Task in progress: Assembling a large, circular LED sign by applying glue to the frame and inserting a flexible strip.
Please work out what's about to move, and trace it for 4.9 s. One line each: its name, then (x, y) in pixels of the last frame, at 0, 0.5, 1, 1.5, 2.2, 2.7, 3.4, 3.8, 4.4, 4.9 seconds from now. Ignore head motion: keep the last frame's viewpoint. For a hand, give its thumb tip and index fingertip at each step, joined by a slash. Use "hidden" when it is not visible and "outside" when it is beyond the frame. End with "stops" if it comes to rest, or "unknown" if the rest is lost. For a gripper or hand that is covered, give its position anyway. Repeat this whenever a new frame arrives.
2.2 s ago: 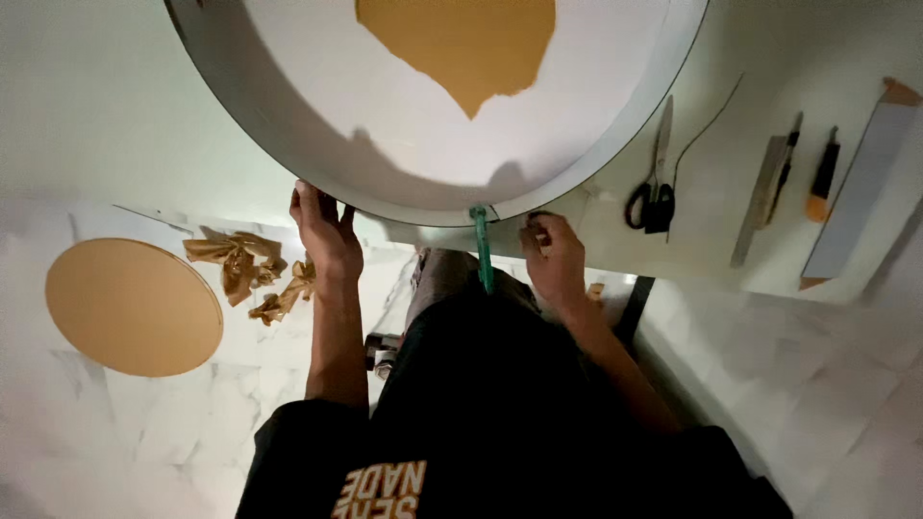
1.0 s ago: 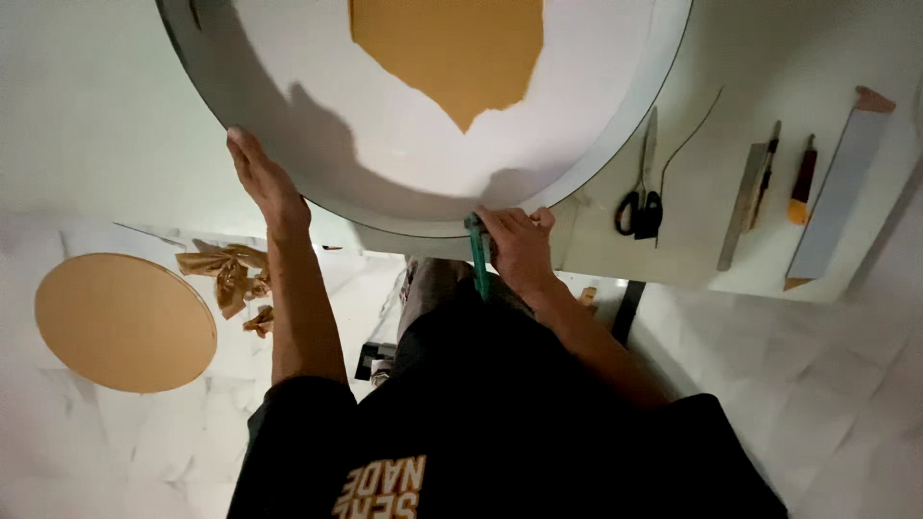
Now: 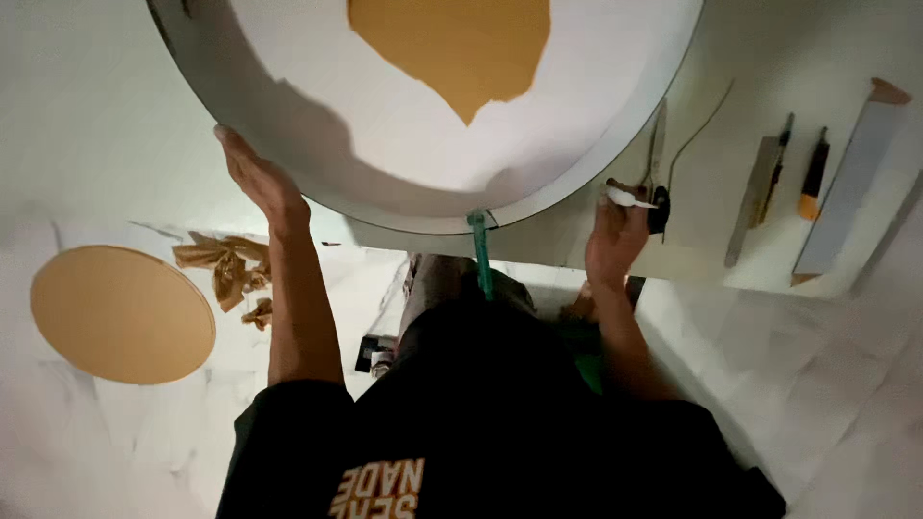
small white glue bottle: (625, 198) (535, 177) (501, 163) (496, 184) (500, 184) (524, 178) (520, 182) stops
left hand: (205, 124)/(204, 108) (231, 133)/(210, 100) (237, 149)/(234, 117) (235, 153)/(256, 135) (229, 151)/(247, 136) (235, 142)/(263, 138) (232, 143)/(261, 149) (227, 144)/(254, 156) (228, 143)/(257, 155) (239, 150)/(248, 156)
right hand: (606, 198)/(622, 182) (534, 187)/(543, 163) (513, 167)/(504, 153) (508, 183)/(495, 174) (516, 182)/(505, 175) (543, 175)/(526, 171) (540, 177)/(523, 173) stops

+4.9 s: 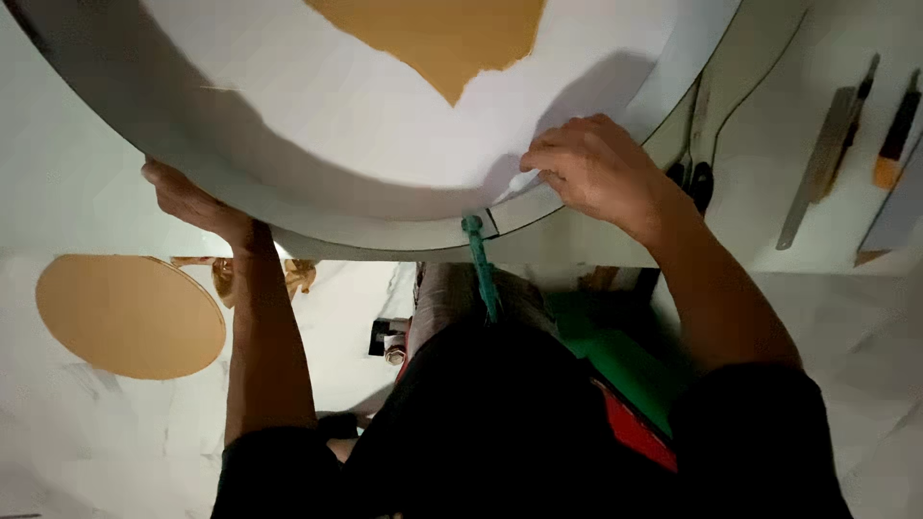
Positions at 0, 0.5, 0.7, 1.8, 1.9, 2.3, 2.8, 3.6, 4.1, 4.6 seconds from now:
small white glue bottle: (525, 177) (538, 173) (549, 167) (609, 114) (613, 109) (631, 94) (640, 73) hidden hidden hidden
left hand: (176, 167)/(189, 173) (147, 177)/(196, 166) (145, 170)/(197, 167) (146, 175)/(196, 166) (144, 173)/(197, 171) (144, 168)/(194, 176) (154, 163)/(185, 178) stops
right hand: (547, 175)/(526, 169) (565, 161)/(545, 166) (582, 164)/(554, 159) (662, 109)/(610, 103) (668, 103)/(612, 94) (677, 92)/(626, 76) (669, 72)/(641, 55) (700, 34)/(679, 44) (684, 5)/(681, 9) outside

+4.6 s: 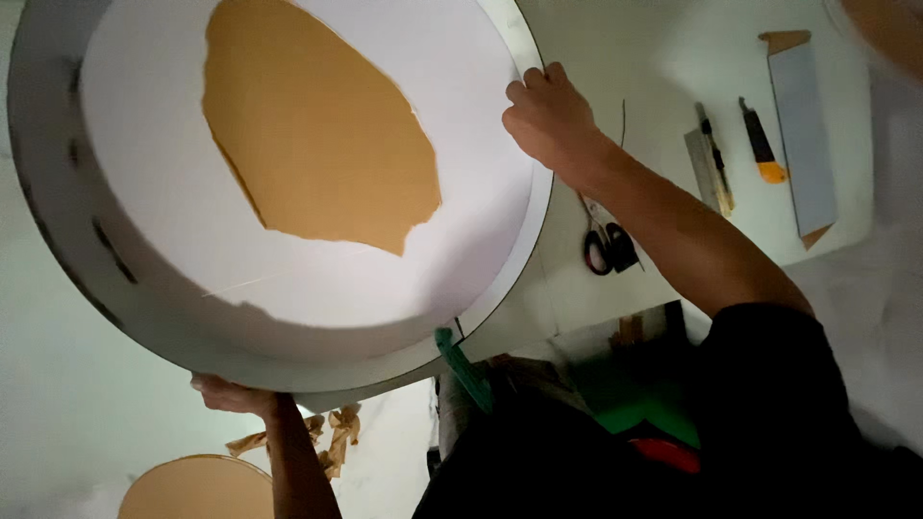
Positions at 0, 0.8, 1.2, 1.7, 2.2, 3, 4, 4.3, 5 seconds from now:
small white glue bottle: hidden (547, 112) (475, 162) (480, 113) (490, 129) (487, 191) (467, 113) (451, 83) (452, 42)
left hand: (192, 382)/(229, 374) (197, 375)/(228, 369) (197, 379)/(232, 359) (197, 385)/(229, 382) (200, 378)/(235, 361) (190, 380)/(224, 380) (227, 366)/(228, 373) stops
right hand: (548, 113)/(539, 127) (562, 120)/(540, 107) (471, 174)/(461, 178) (480, 109)/(477, 111) (492, 121)/(498, 136) (489, 187)/(497, 204) (466, 111)/(477, 124) (454, 74)/(459, 83) (453, 32)/(454, 44)

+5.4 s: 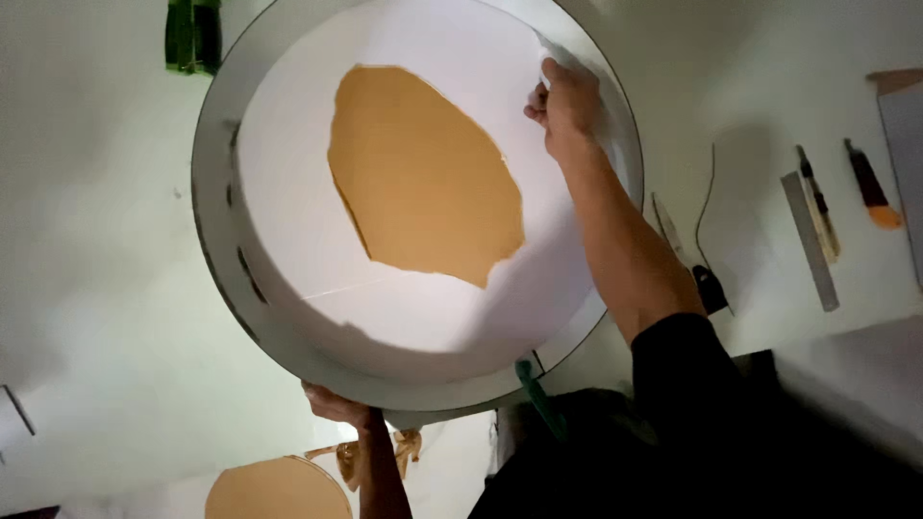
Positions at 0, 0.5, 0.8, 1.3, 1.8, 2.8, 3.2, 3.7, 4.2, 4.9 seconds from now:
small white glue bottle: (548, 68) (539, 48) (529, 34) (523, 23) (488, 17) (524, 24) (548, 40) (529, 33) (489, 13) (470, 3)
left hand: (303, 390)/(329, 379) (309, 386)/(328, 381) (308, 390)/(327, 391) (316, 387)/(328, 382) (310, 395)/(330, 377) (307, 393)/(327, 373) (326, 380)/(328, 377) (312, 386)/(319, 371) stops
right hand: (545, 68)/(552, 79) (536, 52)/(537, 68) (524, 40)/(527, 60) (519, 34)/(525, 57) (489, 24)/(506, 48) (527, 30)/(543, 48) (551, 45)/(564, 68) (526, 33)/(538, 52) (490, 15)/(497, 30) (470, 7)/(476, 16)

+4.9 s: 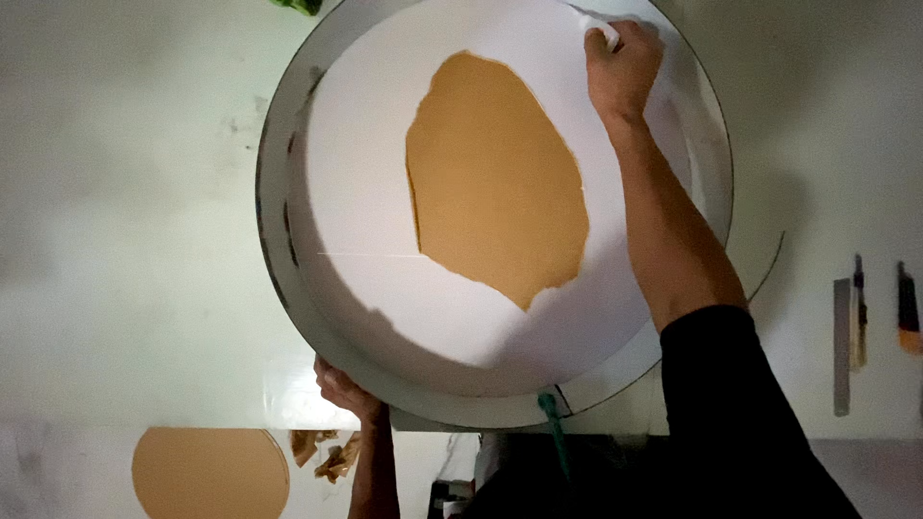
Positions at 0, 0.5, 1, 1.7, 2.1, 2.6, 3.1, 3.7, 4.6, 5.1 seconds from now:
small white glue bottle: (600, 29) (585, 22) (568, 19) (548, 11) (541, 8) (495, 15) (486, 9) (498, 8) (559, 15) (571, 37)
right hand: (600, 33)/(601, 42) (584, 26)/(589, 46) (566, 20)/(581, 48) (546, 14)/(552, 32) (542, 10)/(548, 29) (491, 21)/(491, 15) (487, 16)/(475, 10) (499, 14)/(492, 14) (561, 17)/(561, 15) (567, 48)/(573, 71)

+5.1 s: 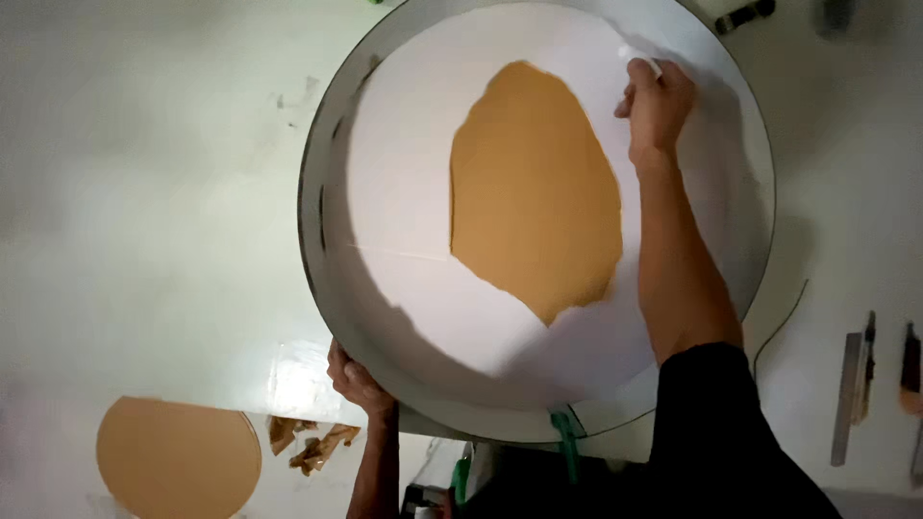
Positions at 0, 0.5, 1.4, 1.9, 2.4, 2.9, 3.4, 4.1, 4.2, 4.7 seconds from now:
small white glue bottle: (639, 61) (487, 62) (473, 51) (471, 46) (483, 40) (516, 30) (543, 26) (448, 84) (445, 82) (434, 80)
right hand: (632, 71)/(635, 94) (489, 73)/(485, 67) (470, 57)/(465, 51) (470, 52)/(461, 46) (481, 45)/(472, 38) (509, 31)/(511, 27) (544, 32)/(544, 52) (438, 86)/(441, 82) (433, 80)/(437, 102) (428, 79)/(438, 85)

